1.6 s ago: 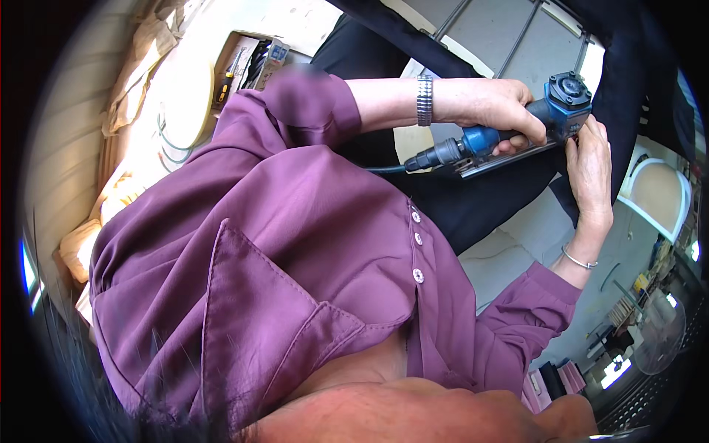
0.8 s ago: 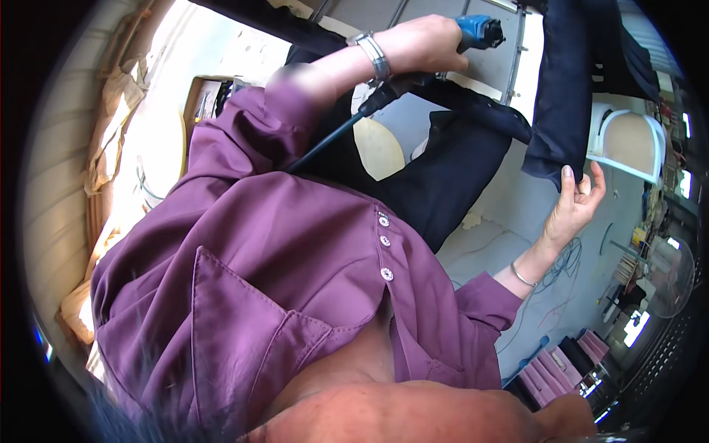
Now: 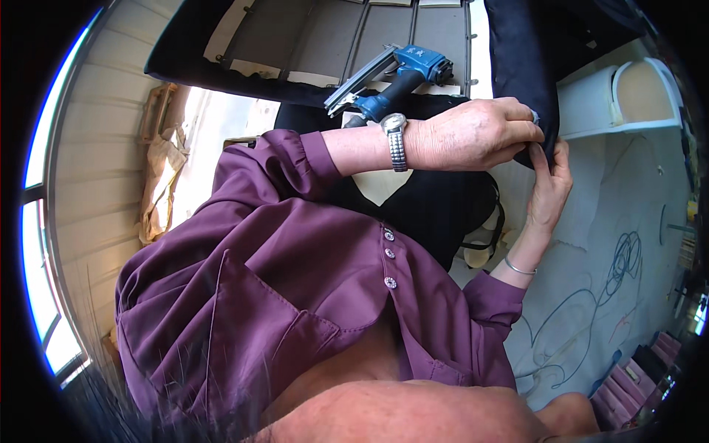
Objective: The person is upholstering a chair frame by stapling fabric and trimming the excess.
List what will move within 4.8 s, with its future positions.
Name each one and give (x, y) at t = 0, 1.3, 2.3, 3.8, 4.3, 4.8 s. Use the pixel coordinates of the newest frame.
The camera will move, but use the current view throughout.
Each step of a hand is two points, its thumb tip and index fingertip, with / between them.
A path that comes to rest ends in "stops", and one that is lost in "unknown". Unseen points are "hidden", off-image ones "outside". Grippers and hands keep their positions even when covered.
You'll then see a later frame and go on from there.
left hand: (519, 151)/(541, 141) (515, 141)/(531, 125) (493, 138)/(515, 120) (491, 158)/(492, 149) (502, 151)/(516, 139) (507, 174)/(495, 156)
right hand: (535, 142)/(535, 145) (521, 143)/(527, 146) (507, 138)/(516, 145) (525, 133)/(522, 150) (537, 137)/(529, 152) (521, 133)/(522, 151)

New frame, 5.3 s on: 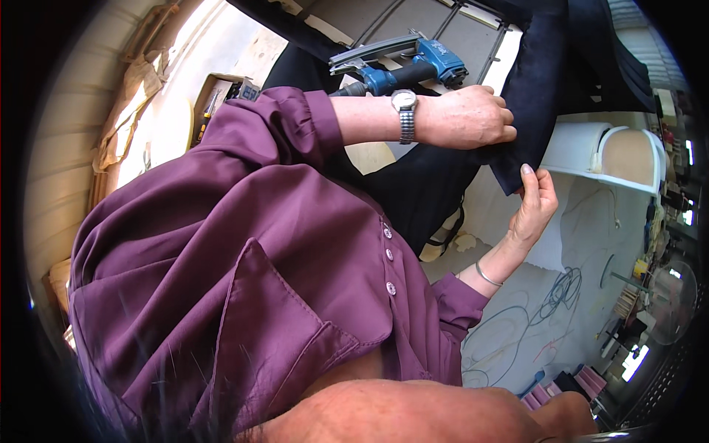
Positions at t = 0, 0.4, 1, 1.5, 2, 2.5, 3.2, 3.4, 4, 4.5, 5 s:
chair frame with dark fabric cover: (449, 33) (442, 32) (439, 31) (429, 24) (433, 22) (437, 23) (443, 25) (442, 25) (441, 20) (424, 26) (445, 35)
left hand: (493, 138)/(495, 131) (484, 134)/(489, 128) (486, 132)/(488, 126) (510, 166)/(530, 161) (497, 177)/(520, 162) (516, 160)/(519, 155) (510, 166)/(522, 162) (511, 169)/(521, 162) (532, 138)/(525, 136) (527, 127)/(525, 126) (511, 147)/(500, 132)
right hand: (528, 165)/(525, 179) (515, 164)/(513, 157) (519, 162)/(522, 191) (513, 162)/(517, 188) (522, 165)/(537, 175) (533, 170)/(549, 161) (531, 171)/(543, 168) (528, 169)/(537, 167) (528, 161)/(562, 158) (531, 136)/(537, 135) (532, 131)/(537, 132)

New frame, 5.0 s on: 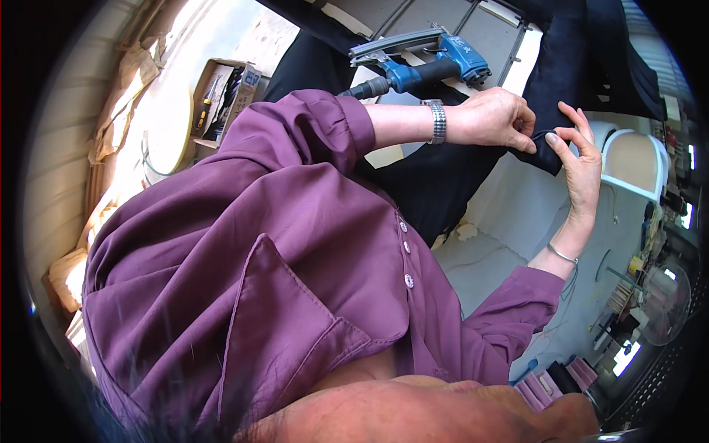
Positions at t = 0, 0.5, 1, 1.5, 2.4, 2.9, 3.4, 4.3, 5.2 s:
blue pneumatic staple gun: (430, 64) (430, 64) (430, 64) (446, 68) (509, 125) (511, 121) (479, 84) (453, 54) (449, 79)
chair frame with dark fabric cover: (471, 33) (470, 32) (473, 32) (486, 45) (474, 33) (469, 24) (473, 27) (512, 71) (510, 77)
left hand: (529, 153)/(519, 136) (527, 126)/(520, 123) (515, 118)/(514, 111) (449, 80)/(469, 55) (539, 117)/(530, 127) (540, 113)/(532, 126) (509, 70)/(503, 87) (468, 73)/(463, 63) (522, 167)/(530, 153)
right hand: (550, 138)/(554, 139) (545, 130)/(553, 140) (545, 134)/(553, 133) (551, 137)/(555, 137) (553, 113)/(559, 111) (553, 106)/(558, 97) (568, 121)/(568, 110) (550, 171)/(568, 172) (549, 165)/(556, 171)

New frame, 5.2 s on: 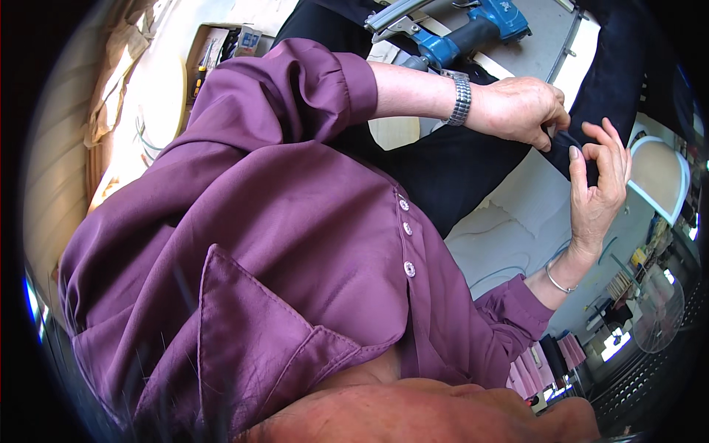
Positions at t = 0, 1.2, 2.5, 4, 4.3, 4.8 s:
left hand: (545, 146)/(555, 131) (564, 142)/(564, 127) (569, 151)/(560, 148) (551, 146)/(552, 139) (554, 153)/(549, 146) (557, 144)/(567, 142)
right hand: (578, 150)/(586, 159) (578, 168)/(594, 155) (579, 168)/(595, 164) (561, 158)/(564, 153) (560, 157)/(564, 152) (567, 154)/(571, 152)

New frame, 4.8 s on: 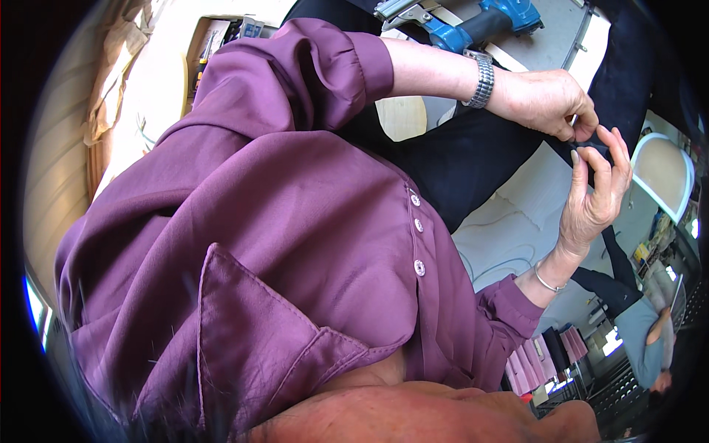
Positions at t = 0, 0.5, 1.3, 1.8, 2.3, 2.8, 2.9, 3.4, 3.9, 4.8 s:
blue pneumatic staple gun: (474, 24) (474, 24) (474, 24) (474, 24) (474, 24) (474, 24) (474, 24) (474, 24) (474, 24) (540, 36)
chair frame with dark fabric cover: (548, 39) (548, 41) (552, 37) (550, 38) (550, 36) (550, 38) (550, 40) (545, 47) (549, 40) (532, 20)
left hand: (568, 140)/(578, 139) (559, 159)/(562, 145) (568, 139)/(565, 127) (587, 151)/(584, 134) (595, 146)/(599, 139) (598, 144)/(600, 143) (597, 147)/(596, 143) (571, 143)/(569, 130) (582, 138)/(599, 147) (574, 32)/outside
right hand: (578, 152)/(583, 150) (572, 148)/(577, 143) (590, 149)/(607, 156) (617, 165)/(615, 155) (590, 150)/(606, 154) (599, 151)/(604, 158) (601, 153)/(604, 158) (600, 148)/(610, 146) (606, 137)/(619, 131) (602, 120)/(614, 116)

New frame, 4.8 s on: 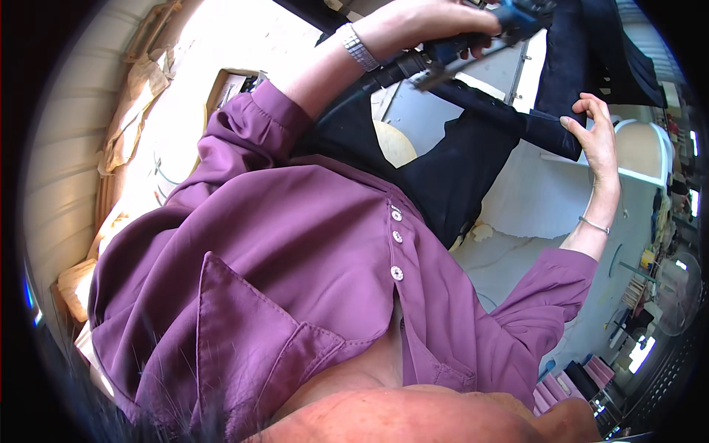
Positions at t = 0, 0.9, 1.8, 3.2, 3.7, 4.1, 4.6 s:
blue pneumatic staple gun: (471, 39) (519, 108) (462, 56) (500, 91) (475, 76) (496, 98) (502, 103)
chair frame with dark fabric cover: (487, 50) (466, 29) (467, 23) (476, 36) (477, 34) (480, 43) (462, 23)
left hand: (504, 33)/(500, 11) (545, 109)/(532, 114) (502, 53)/(495, 71) (538, 102)/(522, 111) (515, 88)/(500, 101) (532, 114)/(517, 125) (540, 124)/(523, 124)
right hand: (567, 119)/(577, 111) (566, 103)/(571, 100) (564, 108)/(569, 103) (571, 106)/(569, 78) (556, 121)/(560, 118) (555, 107)/(555, 97) (589, 91)/(584, 65)

